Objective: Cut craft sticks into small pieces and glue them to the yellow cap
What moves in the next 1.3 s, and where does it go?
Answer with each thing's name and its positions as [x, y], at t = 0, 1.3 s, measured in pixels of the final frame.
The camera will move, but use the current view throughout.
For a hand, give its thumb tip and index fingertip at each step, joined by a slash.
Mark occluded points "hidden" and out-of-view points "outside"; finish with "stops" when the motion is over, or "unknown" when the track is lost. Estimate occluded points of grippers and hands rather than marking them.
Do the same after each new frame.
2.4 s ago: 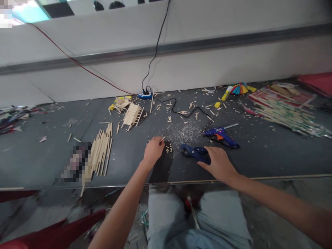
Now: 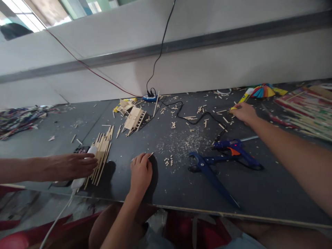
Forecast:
yellow cap: [233, 109] [165, 151]
right hand: [230, 109]/[233, 108] [170, 151]/[166, 146]

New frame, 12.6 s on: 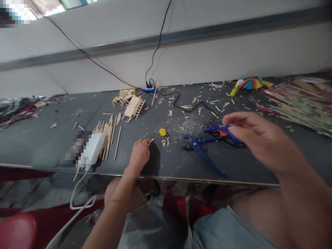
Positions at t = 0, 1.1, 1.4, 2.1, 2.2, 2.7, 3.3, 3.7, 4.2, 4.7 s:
blue cutting pliers: [202, 150] [202, 150] [202, 150] [202, 150] [196, 145] [198, 151] [189, 141] [191, 143] stops
yellow cap: [163, 132] [183, 132] [164, 123] [151, 121] [147, 122] stops
short wooden craft stick: [151, 142] [175, 128] [158, 121] [149, 119] [150, 122] [166, 143] [163, 143] [167, 143] [166, 143] [161, 139]
left hand: [148, 144]/[151, 143] [181, 129]/[182, 136] [166, 124]/[163, 124] [151, 120]/[152, 126] [153, 123]/[156, 128] [166, 145]/[172, 148] [162, 150]/[164, 148] [168, 146]/[168, 148] [173, 148]/[173, 150] [162, 146]/[163, 146]
right hand: [234, 126]/[227, 115] [193, 146]/[194, 132] [197, 144]/[196, 133] [205, 163]/[205, 139] [206, 161]/[205, 140] [212, 162]/[205, 154] [201, 156]/[200, 142] [202, 156]/[203, 139] [200, 153]/[204, 144] [199, 155]/[203, 143]

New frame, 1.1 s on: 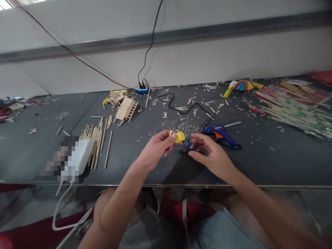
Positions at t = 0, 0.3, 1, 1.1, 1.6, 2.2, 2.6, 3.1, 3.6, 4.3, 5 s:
blue cutting pliers: [191, 147] [191, 147] [191, 147] [195, 152] [200, 160] [192, 148] [194, 151] [196, 150] [195, 152] [189, 155] [178, 163]
yellow cap: [179, 137] [159, 127] [145, 125] [141, 126] stops
short wooden craft stick: [171, 133] [153, 125] [143, 124] [144, 126] [161, 149] [158, 148] [163, 148] [162, 149] [157, 144] [167, 148] [172, 155]
left hand: [178, 135]/[178, 141] [162, 128]/[158, 128] [145, 124]/[147, 130] [148, 127]/[151, 133] [162, 151]/[168, 154] [158, 156]/[160, 154] [164, 152]/[163, 153] [170, 155]/[170, 156] [157, 151]/[158, 152] [168, 151]/[172, 149] [175, 158]/[174, 167]
right hand: [191, 152]/[191, 137] [194, 149]/[193, 138] [202, 168]/[201, 143] [203, 166]/[202, 143] [210, 168]/[202, 159] [199, 162]/[197, 146] [200, 162]/[200, 144] [198, 159]/[201, 149] [197, 161]/[200, 148] [193, 164]/[196, 148] [190, 171]/[189, 155]

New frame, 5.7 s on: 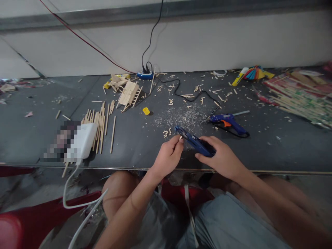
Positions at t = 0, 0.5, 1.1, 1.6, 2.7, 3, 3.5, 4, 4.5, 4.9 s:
blue cutting pliers: [195, 142] [194, 142] [192, 141] [191, 135] [192, 123] [192, 130] [188, 137] [185, 137] [182, 138] [181, 138]
short wooden craft stick: [181, 138] [181, 138] [180, 137] [179, 131] [179, 129] [176, 130] [171, 135] stops
left hand: [183, 141]/[180, 150] [183, 141]/[183, 149] [181, 139]/[182, 148] [180, 135]/[184, 140] [180, 131]/[185, 135] [177, 133]/[181, 137] [174, 137]/[177, 142] [172, 137]/[175, 142] [170, 138]/[172, 145] [170, 138]/[174, 143]
right hand: [197, 154]/[197, 141] [197, 154]/[196, 142] [195, 151]/[196, 141] [192, 144]/[197, 146] [193, 130]/[202, 139] [193, 139]/[198, 134] [191, 147]/[196, 141] [187, 147]/[193, 143] [183, 147]/[191, 146] [184, 146]/[195, 151]

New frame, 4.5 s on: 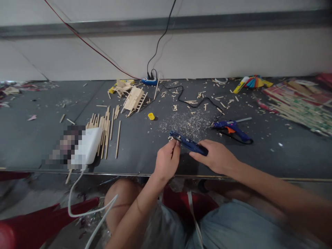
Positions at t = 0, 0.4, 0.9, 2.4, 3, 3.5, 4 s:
blue cutting pliers: [189, 143] [188, 144] [193, 143] [201, 143] stops
long wooden craft stick: [118, 139] [118, 139] [118, 139] [118, 139] [146, 138] [170, 137] [157, 139]
left hand: [178, 144]/[179, 151] [178, 144]/[181, 149] [176, 144]/[178, 151] [132, 120]/[134, 121] [168, 140]/[171, 139] [172, 138]/[174, 138] [154, 141]/[157, 138]
right hand: [191, 153]/[198, 152] [191, 152]/[201, 157] [196, 149]/[208, 157] [205, 149]/[214, 157] stops

